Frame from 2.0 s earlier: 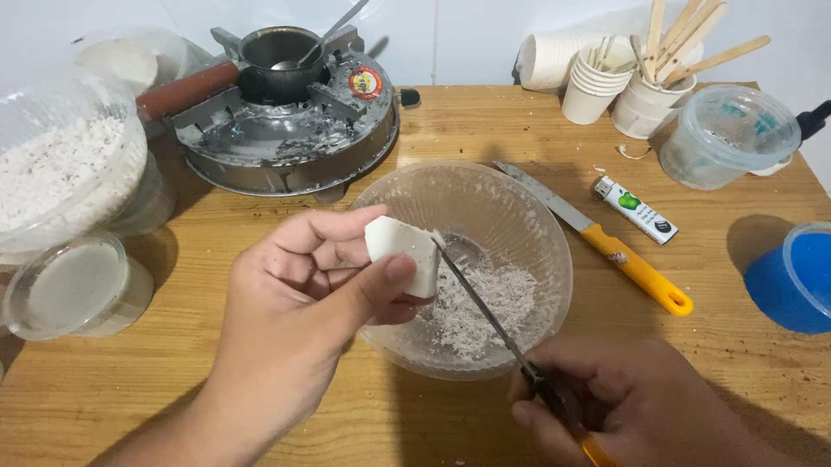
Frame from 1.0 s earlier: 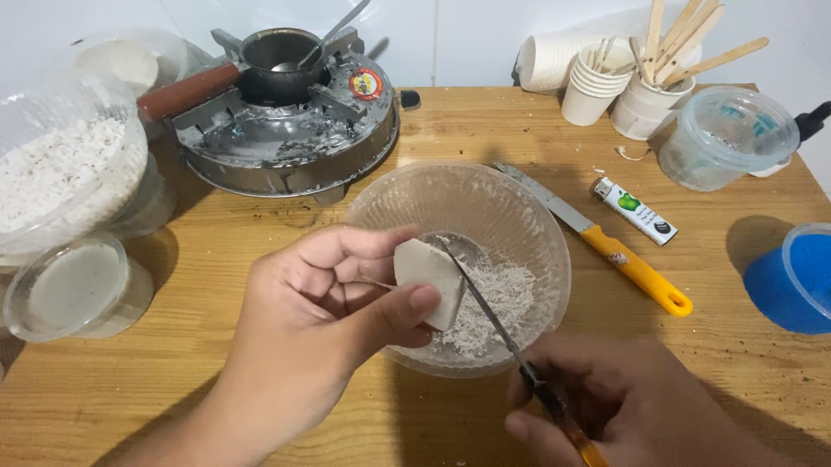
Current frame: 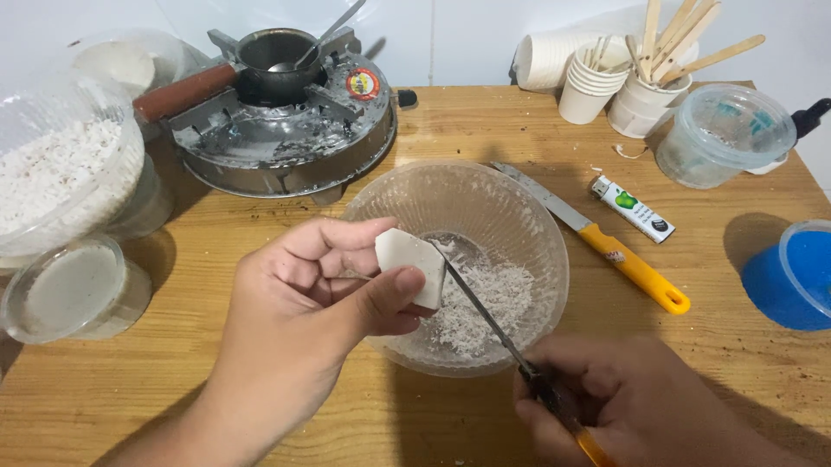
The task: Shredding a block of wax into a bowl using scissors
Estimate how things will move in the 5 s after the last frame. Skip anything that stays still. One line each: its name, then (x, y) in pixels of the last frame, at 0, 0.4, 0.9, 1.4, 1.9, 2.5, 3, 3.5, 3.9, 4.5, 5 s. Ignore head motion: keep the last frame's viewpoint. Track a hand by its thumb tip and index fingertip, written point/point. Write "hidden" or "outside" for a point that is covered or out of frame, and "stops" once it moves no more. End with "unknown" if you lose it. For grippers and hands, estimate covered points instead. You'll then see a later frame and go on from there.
white wax block: (412, 263) (410, 261) (413, 263) (415, 265) (422, 274) stops
left hand: (408, 282)/(394, 232) (408, 276)/(393, 230) (408, 279)/(398, 225) (406, 282)/(400, 224) (413, 297)/(405, 234) (415, 295)/(414, 225) (415, 293)/(411, 220) (417, 298)/(415, 227) (420, 295)/(420, 227) (420, 300)/(414, 231) (419, 303)/(410, 238)
right hand: (522, 410)/(541, 417) (521, 408)/(546, 419) (507, 430)/(526, 424) (507, 419)/(528, 418) (504, 424)/(528, 421) (502, 444)/(516, 418) (510, 417)/(531, 414) (503, 416)/(532, 421) (502, 414)/(526, 411) (497, 438)/(514, 404) (497, 418)/(521, 413)

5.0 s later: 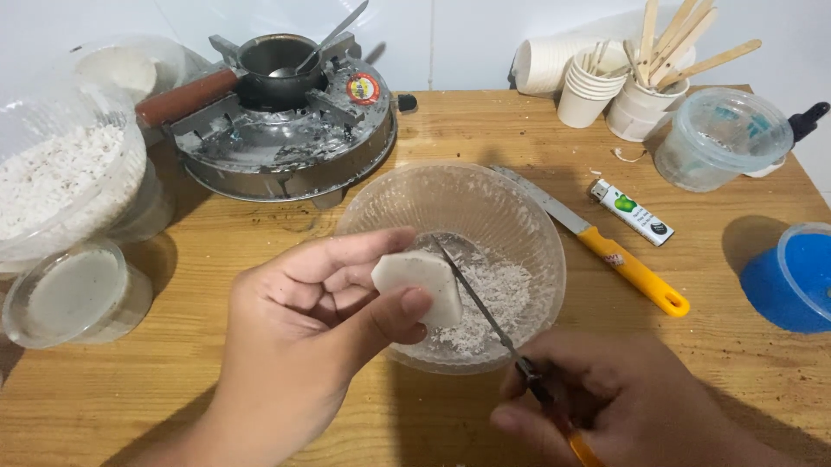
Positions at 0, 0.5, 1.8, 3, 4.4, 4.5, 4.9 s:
white wax block: (419, 282) (422, 283) (415, 270) (407, 263) (420, 275) stops
left hand: (420, 306)/(410, 241) (423, 306)/(419, 242) (408, 295)/(399, 239) (402, 286)/(393, 236) (414, 303)/(405, 244) stops
right hand: (497, 420)/(522, 415) (501, 416)/(535, 412) (508, 418)/(528, 415) (520, 408)/(543, 411) (507, 418)/(527, 414) (502, 434)/(524, 413) (502, 431)/(516, 402)

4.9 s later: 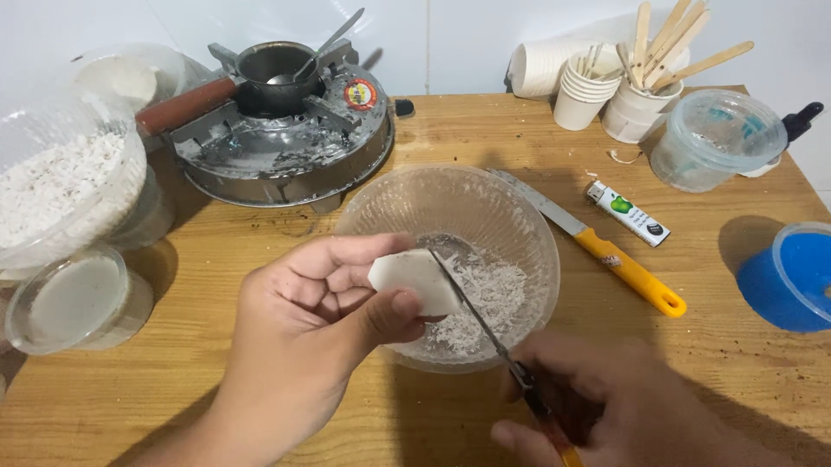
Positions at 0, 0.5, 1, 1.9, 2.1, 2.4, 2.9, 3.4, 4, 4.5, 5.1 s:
white wax block: (414, 279) (411, 279) (393, 256) (413, 263) (408, 252) (420, 267) (414, 272) (407, 265) (398, 260) (403, 262) (408, 268)
orange-handled scissors: (517, 371) (517, 371) (532, 359) (519, 372) (526, 360) (527, 354) (524, 364) stops
left hand: (408, 303)/(402, 247) (407, 304)/(398, 247) (401, 283)/(360, 180) (417, 318)/(387, 232) (378, 282)/(392, 231) (415, 314)/(406, 230) (401, 295)/(390, 245) (395, 288)/(382, 244) (383, 274)/(377, 245) (391, 280)/(378, 246) (395, 288)/(382, 251)
right hand: (499, 432)/(512, 404) (496, 418)/(522, 413) (500, 405)/(527, 404) (492, 445)/(510, 410) (490, 431)/(509, 387) (492, 418)/(514, 383) (499, 413)/(489, 335) (512, 402)/(491, 337) (512, 410)/(494, 365) (512, 412)/(500, 378) (511, 411)/(486, 347)

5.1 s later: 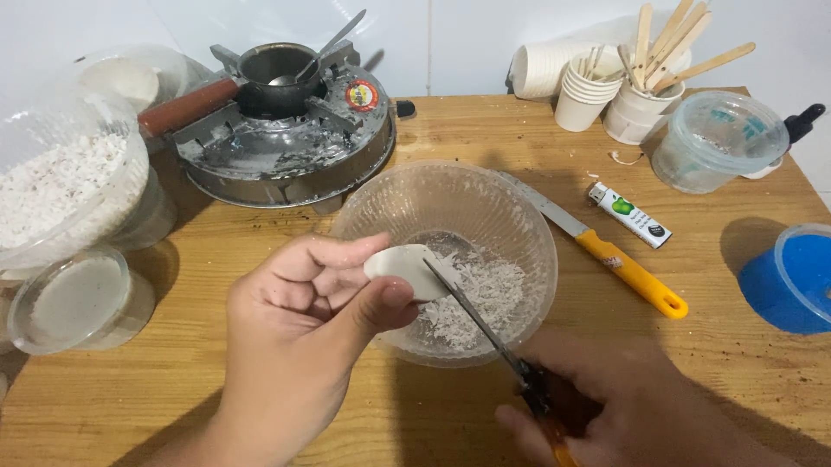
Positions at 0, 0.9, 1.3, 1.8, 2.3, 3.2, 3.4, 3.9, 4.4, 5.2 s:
white wax block: (409, 270) (402, 265) (402, 264) (389, 257) (402, 266) (414, 274) (408, 269) (408, 271) (403, 269) (420, 284)
left hand: (395, 289)/(382, 252) (392, 284)/(376, 253) (389, 284)/(373, 253) (371, 272)/(358, 253) (390, 285)/(375, 260) (403, 293)/(386, 259) (395, 288)/(381, 260) (395, 290)/(380, 262) (392, 289)/(379, 257) (414, 308)/(400, 263)
right hand: (511, 413)/(486, 348) (508, 416)/(479, 335) (510, 406)/(499, 368) (517, 395)/(501, 374) (514, 405)/(484, 353) (500, 420)/(484, 358) (514, 395)/(491, 370) (515, 396)/(494, 366) (512, 396)/(487, 370) (501, 425)/(476, 346)

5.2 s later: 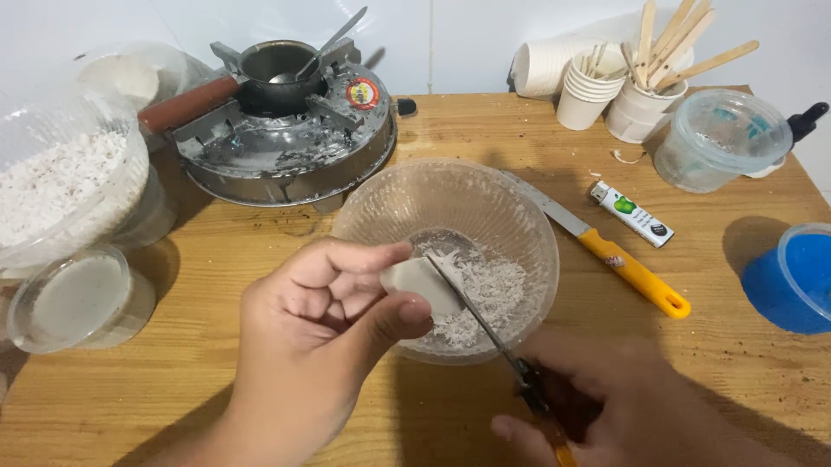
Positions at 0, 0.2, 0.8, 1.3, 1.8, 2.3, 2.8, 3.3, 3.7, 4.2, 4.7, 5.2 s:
white wax block: (423, 283) (415, 274) (418, 277) (422, 283) (420, 279) (421, 277) (415, 262) (418, 268) (414, 268) (418, 270) stops
left hand: (417, 307)/(403, 261) (410, 297)/(392, 253) (411, 300)/(396, 257) (418, 305)/(411, 255) (406, 292)/(406, 242) (406, 293)/(410, 235) (397, 282)/(398, 224) (402, 287)/(403, 230) (397, 286)/(399, 231) (405, 290)/(402, 233) stops
right hand: (503, 424)/(479, 345) (514, 393)/(476, 348) (519, 395)/(489, 356) (513, 401)/(484, 341) (506, 415)/(475, 337) (510, 410)/(484, 341) (501, 408)/(482, 335) (516, 393)/(515, 382) (513, 398)/(493, 364) (510, 403)/(494, 363) (510, 416)/(484, 343) (513, 395)/(510, 380)

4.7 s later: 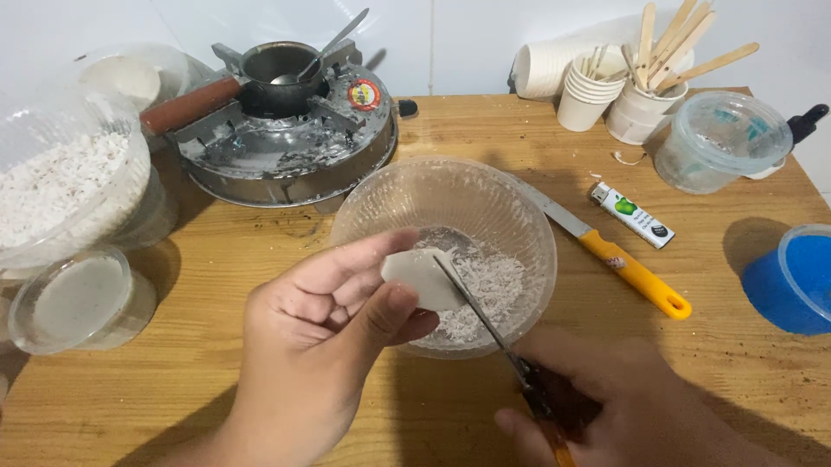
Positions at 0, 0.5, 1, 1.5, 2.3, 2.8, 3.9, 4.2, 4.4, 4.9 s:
white wax block: (423, 278) (421, 274) (427, 278) (427, 280) (375, 259) (425, 271) (441, 286) (433, 277) (437, 278) (444, 288)
orange-handled scissors: (522, 368) (528, 365) (519, 367) (521, 368) (530, 354) stops
left hand: (408, 297)/(412, 241) (405, 291)/(409, 235) (413, 293)/(417, 234) (413, 293)/(420, 236) (372, 265)/(331, 213) (414, 292)/(430, 230) (424, 309)/(430, 244) (419, 299)/(423, 231) (421, 299)/(431, 235) (428, 307)/(443, 245)
right hand: (511, 417)/(485, 344) (514, 396)/(511, 381) (496, 421)/(472, 333) (495, 423)/(478, 349) (496, 394)/(492, 349) (493, 408)/(484, 321) (520, 386)/(513, 365) (537, 386)/(544, 380) (519, 395)/(501, 344) (522, 386)/(502, 356)

